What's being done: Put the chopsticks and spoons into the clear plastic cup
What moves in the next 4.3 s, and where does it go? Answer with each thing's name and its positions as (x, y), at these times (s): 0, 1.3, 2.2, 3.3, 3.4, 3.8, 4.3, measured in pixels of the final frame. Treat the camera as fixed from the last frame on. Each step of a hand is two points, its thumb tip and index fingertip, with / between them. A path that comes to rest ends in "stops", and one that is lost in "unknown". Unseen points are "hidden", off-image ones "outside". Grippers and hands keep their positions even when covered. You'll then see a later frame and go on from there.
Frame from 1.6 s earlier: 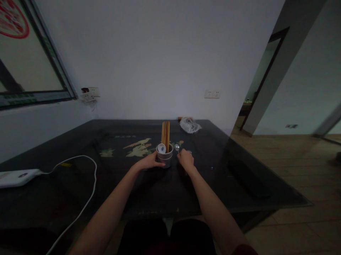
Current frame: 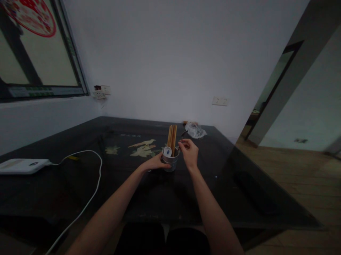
right hand: (179, 143)/(180, 142) (178, 146)/(178, 150) (178, 147)/(177, 148) stops

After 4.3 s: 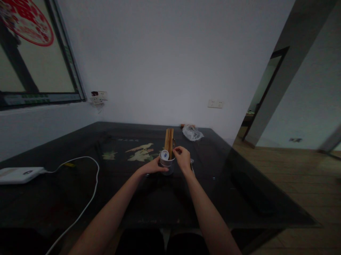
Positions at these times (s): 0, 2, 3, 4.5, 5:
metal spoon: (193, 169) (193, 169) (196, 171) (171, 140) (169, 142)
left hand: (168, 171)/(168, 158) (164, 162)/(164, 152) (198, 163)/(199, 163) (176, 143)/(174, 144) (171, 143)/(170, 144)
right hand: (174, 150)/(173, 151) (196, 154)/(194, 160) (198, 162)/(198, 163) (195, 159)/(193, 160) (173, 168)/(175, 153)

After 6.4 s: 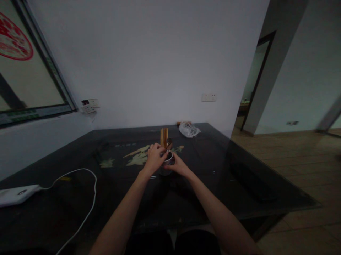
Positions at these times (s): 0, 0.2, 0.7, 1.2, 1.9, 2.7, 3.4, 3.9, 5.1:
left hand: (167, 152)/(166, 154) (167, 152)/(166, 154) (164, 151)/(166, 146) (164, 149)/(166, 145) (165, 148)/(168, 141) (167, 147)/(169, 144) (167, 146)/(170, 145) (169, 147)/(168, 147) (163, 143)/(163, 143)

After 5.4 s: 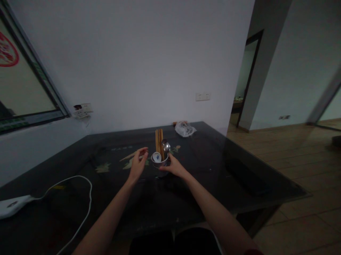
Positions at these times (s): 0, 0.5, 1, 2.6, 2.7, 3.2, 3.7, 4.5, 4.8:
clear plastic cup: (161, 166) (161, 166) (161, 166) (161, 165) (161, 164) (162, 165) (161, 164) (177, 162) (190, 158)
metal spoon: (165, 152) (165, 152) (165, 152) (166, 153) (166, 153) (166, 153) (166, 153) (182, 150) (194, 148)
white ceramic spoon: (157, 157) (157, 157) (156, 157) (160, 157) (160, 157) (161, 157) (161, 157) (177, 155) (190, 151)
left hand: (147, 152)/(147, 150) (160, 169)/(159, 156) (156, 161)/(153, 152) (160, 171)/(160, 157) (160, 171)/(160, 157) (160, 173)/(160, 158) (161, 174)/(160, 160) (178, 172)/(175, 156) (190, 169)/(186, 154)
right hand: (159, 170)/(162, 153) (160, 170)/(162, 152) (160, 171)/(162, 154) (161, 172)/(162, 155) (161, 173)/(162, 155) (162, 175)/(163, 157) (161, 173)/(162, 155) (177, 170)/(178, 154) (189, 166)/(190, 153)

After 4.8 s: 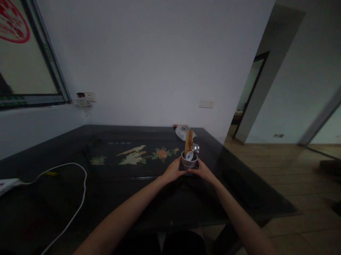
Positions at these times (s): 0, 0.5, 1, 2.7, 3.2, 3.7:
clear plastic cup: (189, 163) (201, 162) stops
metal spoon: (195, 153) (208, 152) stops
white ceramic spoon: (190, 156) (202, 155) stops
left hand: (188, 174)/(186, 158) (199, 171)/(197, 158) (195, 172)/(195, 160) (193, 171)/(194, 159) (181, 163)/(185, 160) (159, 175)/(163, 174)
right hand: (188, 171)/(189, 158) (199, 168)/(201, 159) (199, 167)/(202, 158) (200, 167)/(205, 157) (200, 168)/(205, 158) (197, 167)/(202, 159)

